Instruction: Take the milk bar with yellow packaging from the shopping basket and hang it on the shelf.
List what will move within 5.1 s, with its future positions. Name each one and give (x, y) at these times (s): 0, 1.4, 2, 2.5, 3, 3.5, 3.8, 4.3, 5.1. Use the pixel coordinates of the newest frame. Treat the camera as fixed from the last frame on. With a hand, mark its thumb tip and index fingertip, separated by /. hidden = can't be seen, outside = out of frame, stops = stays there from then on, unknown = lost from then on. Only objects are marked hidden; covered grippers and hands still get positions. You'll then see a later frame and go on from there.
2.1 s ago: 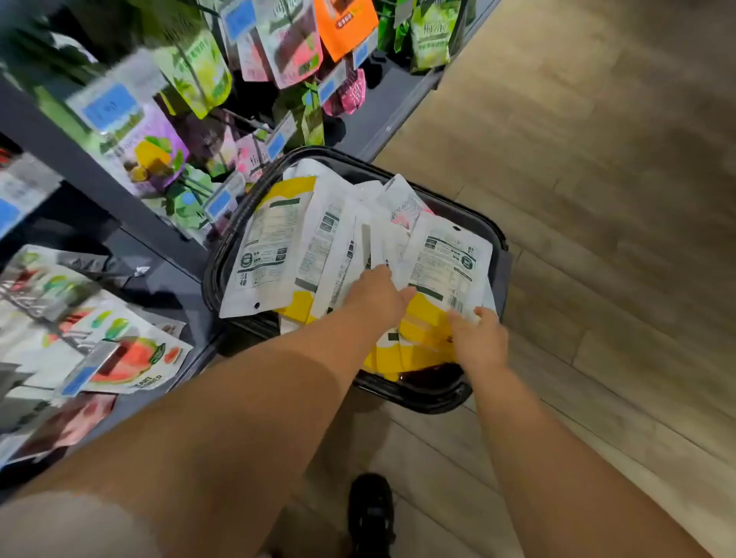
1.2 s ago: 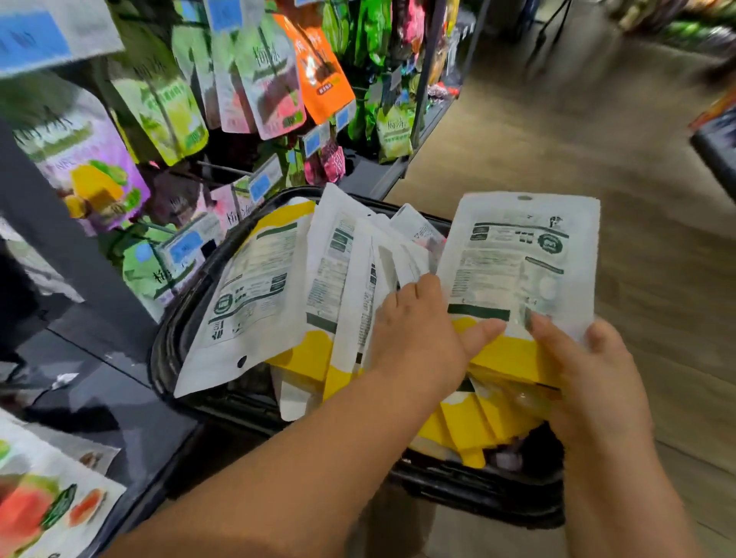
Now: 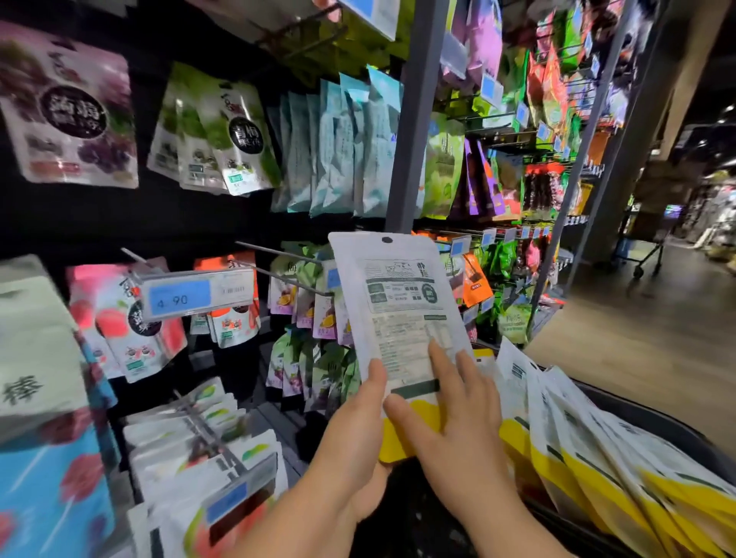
white and yellow milk bar pouch: (399, 339) (376, 394) (366, 430) (374, 428) (388, 427) (381, 420) (372, 416) (382, 404) (405, 433)
white and yellow milk bar pouch: (483, 366) (483, 366) (459, 394) (494, 420) (502, 424) (491, 431) (486, 435) (509, 429) (501, 535)
left hand: (384, 348)/(407, 359) (371, 476)/(384, 437) (370, 460)/(363, 455) (374, 469)/(373, 451) (395, 476)/(386, 448) (390, 472)/(382, 439) (387, 467)/(376, 431) (387, 455)/(378, 435) (433, 503)/(430, 481)
right hand: (386, 390)/(429, 333) (428, 405)/(405, 418) (477, 401)/(505, 406) (537, 383)/(537, 382) (543, 393)/(547, 372) (539, 455)/(532, 402) (530, 407)/(543, 412) (578, 351)/(593, 369) (541, 370)/(559, 394)

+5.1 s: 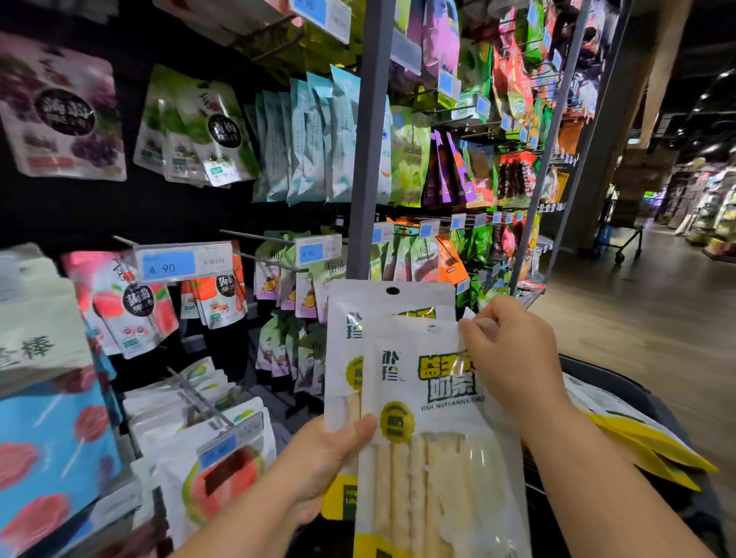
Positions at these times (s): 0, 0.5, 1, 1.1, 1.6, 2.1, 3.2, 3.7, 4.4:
white and yellow milk bar pouch: (362, 374) (247, 413) outside outside outside hidden hidden hidden hidden
white and yellow milk bar pouch: (439, 449) (346, 491) outside outside outside outside hidden hidden hidden
left hand: (381, 422)/(384, 413) (290, 470)/(286, 449) outside outside unknown
right hand: (470, 316)/(482, 332) (360, 328)/(374, 328) outside/(70, 502) outside/(16, 544) outside outside unknown

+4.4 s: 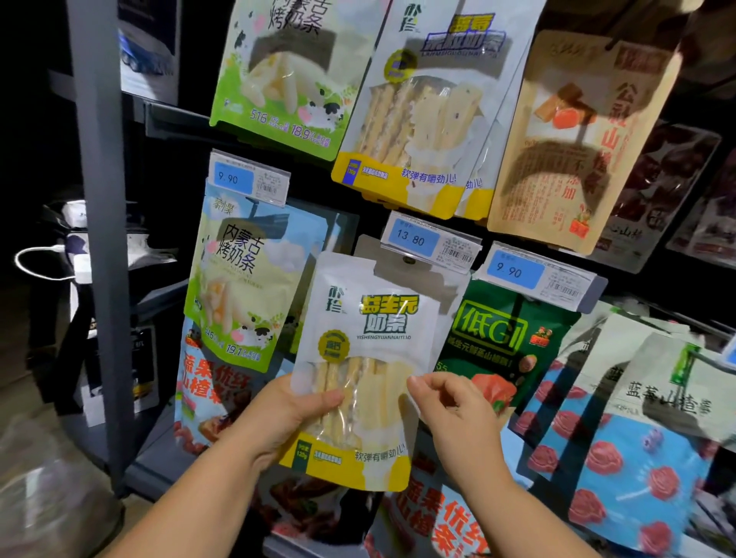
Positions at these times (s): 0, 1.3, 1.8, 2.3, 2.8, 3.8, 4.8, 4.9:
white and yellow milk bar pouch: (363, 373) (387, 354) (392, 336) (378, 329) (378, 329) hidden hidden hidden
left hand: (350, 405)/(346, 383) (372, 382)/(360, 359) (380, 360)/(353, 352) (371, 371)/(319, 347) (677, 541)/(661, 516) unknown
right hand: (409, 381)/(412, 392) (401, 383)/(408, 374) (406, 366)/(414, 369) (465, 391)/(476, 418) outside unknown

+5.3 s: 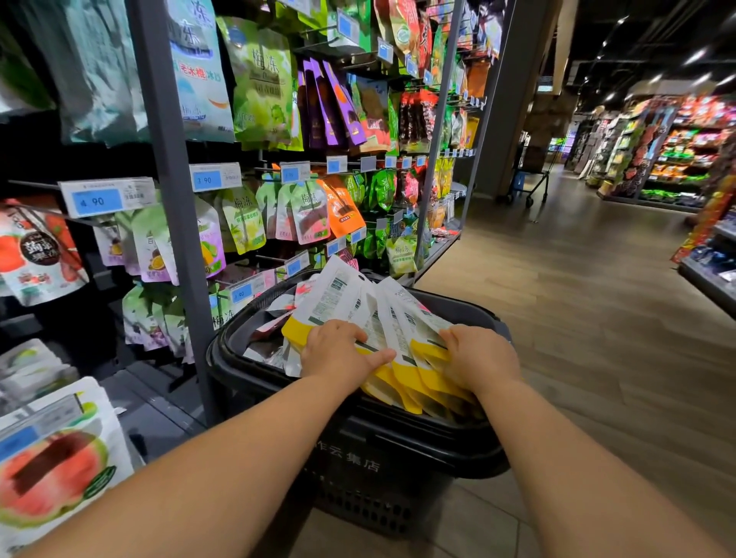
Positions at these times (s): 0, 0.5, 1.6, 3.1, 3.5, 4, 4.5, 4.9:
white and yellow milk bar pouch: (435, 334) (414, 273) (321, 313) (190, 304) outside hidden hidden hidden
white and yellow milk bar pouch: hidden hidden (421, 334) (274, 237) outside outside hidden hidden
left hand: (394, 344)/(366, 334) (392, 317)/(369, 326) (340, 345)/(329, 328) (251, 314)/(234, 302) (24, 349)/(5, 332) outside unknown
right hand: (449, 331)/(445, 338) (481, 265)/(462, 284) (407, 329)/(426, 331) (397, 245)/(362, 244) (165, 277)/(147, 288) outside unknown

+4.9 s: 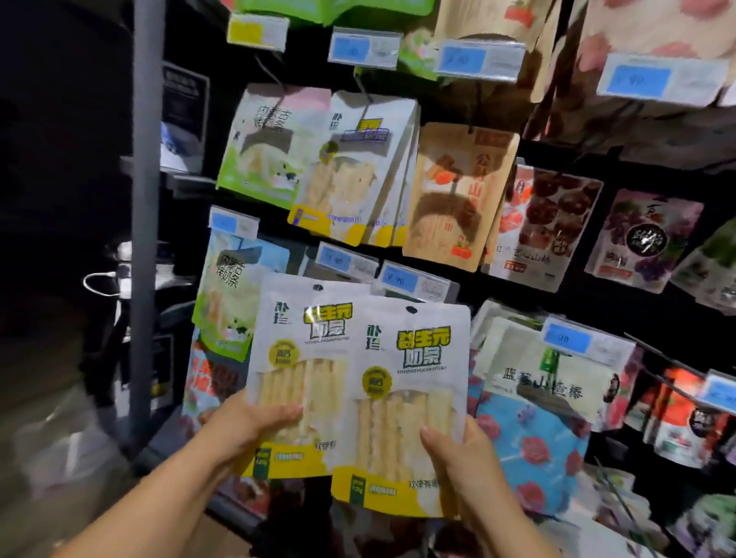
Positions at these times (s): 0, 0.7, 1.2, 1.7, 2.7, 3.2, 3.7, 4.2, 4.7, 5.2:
white and yellow milk bar pouch: (301, 377) (213, 379) (211, 372) (217, 374) (316, 356) (330, 346) (327, 341) (325, 336) hidden hidden
white and yellow milk bar pouch: (403, 405) (332, 370) (332, 348) (337, 343) (334, 276) hidden hidden hidden hidden hidden
left hand: (303, 421)/(301, 391) (240, 405)/(221, 395) (234, 395)/(216, 390) (230, 404)/(209, 396) (315, 387)/(309, 361) (322, 371)/(312, 358) (309, 353)/(290, 349) (389, 387)/(360, 377) outside unknown
right hand: (416, 433)/(420, 413) (338, 386)/(355, 370) (344, 370)/(349, 357) (359, 358)/(364, 356) (328, 390)/(335, 373) (334, 378)/(340, 365) (332, 386)/(334, 386) (410, 415)/(409, 420) outside unknown

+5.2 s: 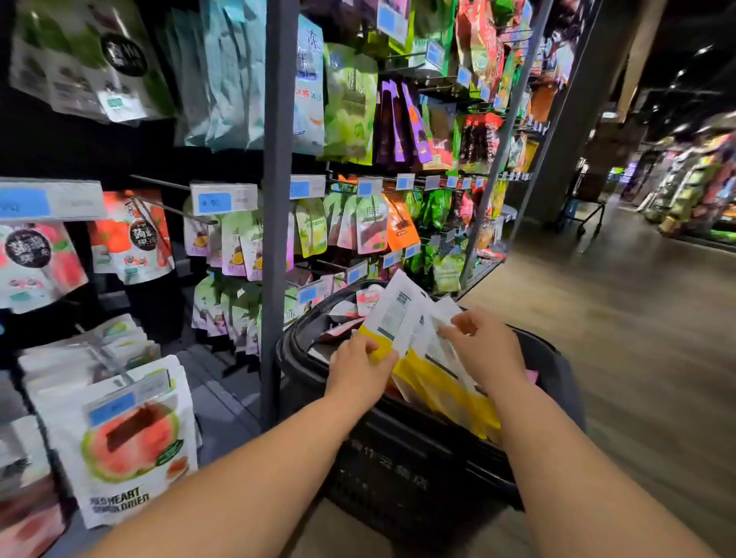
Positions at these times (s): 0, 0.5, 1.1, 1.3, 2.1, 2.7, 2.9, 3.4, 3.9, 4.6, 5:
white and yellow milk bar pouch: (466, 351) (480, 358) (487, 303) (468, 277) (369, 350) (367, 358) (366, 354) (349, 350) (234, 356) outside outside
white and yellow milk bar pouch: hidden hidden hidden hidden (479, 362) (477, 364) (482, 365) (490, 312) (344, 292) outside outside
left hand: (395, 351)/(377, 348) (401, 351)/(385, 351) (408, 344)/(390, 343) (414, 324)/(396, 329) (375, 377)/(376, 371) (368, 387)/(369, 377) (367, 383)/(368, 376) (363, 374)/(357, 369) (265, 365)/(261, 370) outside outside
right hand: (446, 325)/(450, 323) (482, 364)/(486, 368) (515, 310)/(514, 334) (510, 288)/(500, 306) (467, 357)/(495, 364) (446, 367)/(470, 365) (484, 374)/(481, 370) (504, 305)/(491, 317) (389, 293)/(364, 291) outside outside

